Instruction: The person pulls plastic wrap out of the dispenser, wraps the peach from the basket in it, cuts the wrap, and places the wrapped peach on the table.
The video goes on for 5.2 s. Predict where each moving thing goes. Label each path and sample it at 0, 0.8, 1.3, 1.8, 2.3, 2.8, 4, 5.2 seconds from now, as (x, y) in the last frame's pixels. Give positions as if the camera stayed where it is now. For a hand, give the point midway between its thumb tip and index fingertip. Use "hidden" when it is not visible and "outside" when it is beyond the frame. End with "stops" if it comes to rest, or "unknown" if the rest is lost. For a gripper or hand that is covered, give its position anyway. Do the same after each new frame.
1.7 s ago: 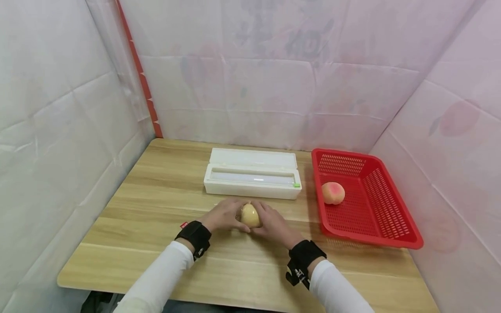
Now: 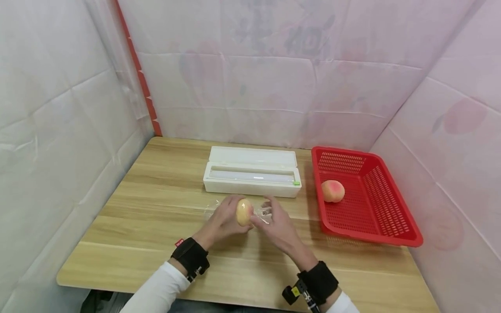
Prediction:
peach: (245, 212) (254, 217) (252, 218) (256, 216) (258, 212) (252, 207) (239, 205) (255, 207)
clear plastic wrap sheet: (248, 213) (254, 218) (252, 219) (256, 217) (260, 214) (253, 207) (249, 208) (257, 206)
left hand: (256, 216) (269, 220) (269, 221) (267, 211) (268, 213) (263, 209) (251, 202) (265, 204)
right hand: (266, 205) (267, 204) (261, 204) (265, 192) (276, 192) (272, 186) (276, 206) (274, 211)

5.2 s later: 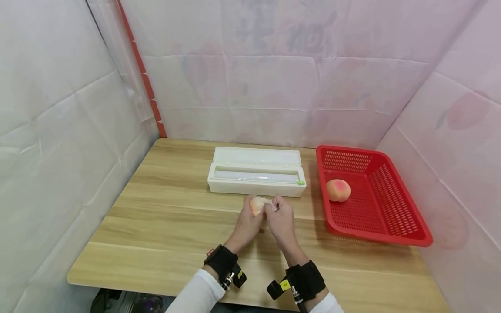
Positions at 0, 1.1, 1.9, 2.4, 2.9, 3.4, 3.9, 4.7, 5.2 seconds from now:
peach: (259, 207) (263, 216) (264, 204) (261, 202) (256, 197) (269, 193) (268, 196) (268, 203) (265, 200)
clear plastic wrap sheet: (261, 206) (262, 210) (264, 202) (261, 201) (257, 198) (269, 196) (268, 194) (267, 201) (265, 198)
left hand: (270, 204) (275, 206) (268, 195) (260, 191) (260, 189) (272, 183) (271, 188) stops
right hand: (279, 211) (275, 214) (266, 219) (259, 225) unknown

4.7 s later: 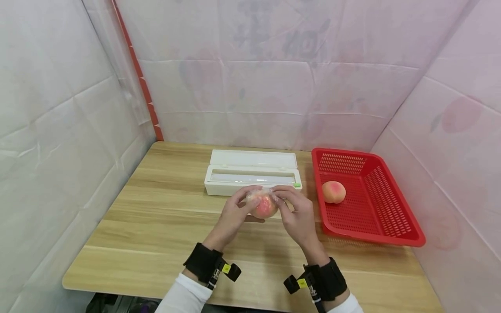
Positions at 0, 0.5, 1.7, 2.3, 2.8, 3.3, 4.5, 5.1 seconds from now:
peach: (263, 204) (261, 201) (259, 203) (256, 206) (250, 205) (243, 210) (191, 192) (188, 196)
clear plastic wrap sheet: (262, 202) (260, 199) (259, 202) (256, 206) (251, 204) (243, 209) (191, 191) (188, 196)
left hand: (270, 195) (267, 193) (264, 191) (253, 194) (245, 204) (252, 213) (198, 196) (195, 194)
right hand: (281, 197) (274, 196) (271, 191) (261, 199) (263, 199) (255, 202) (267, 220) (273, 211)

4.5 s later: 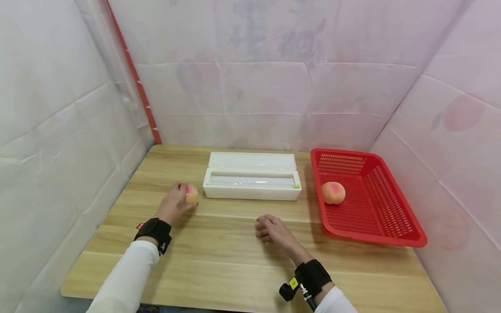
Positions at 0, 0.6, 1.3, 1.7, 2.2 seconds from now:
peach: (189, 195) (187, 200) (178, 195) stops
clear plastic wrap sheet: (189, 194) (187, 199) (178, 194) stops
left hand: (196, 199) (194, 197) (220, 180) (226, 187) (222, 184)
right hand: (266, 222) (272, 213) (291, 184) stops

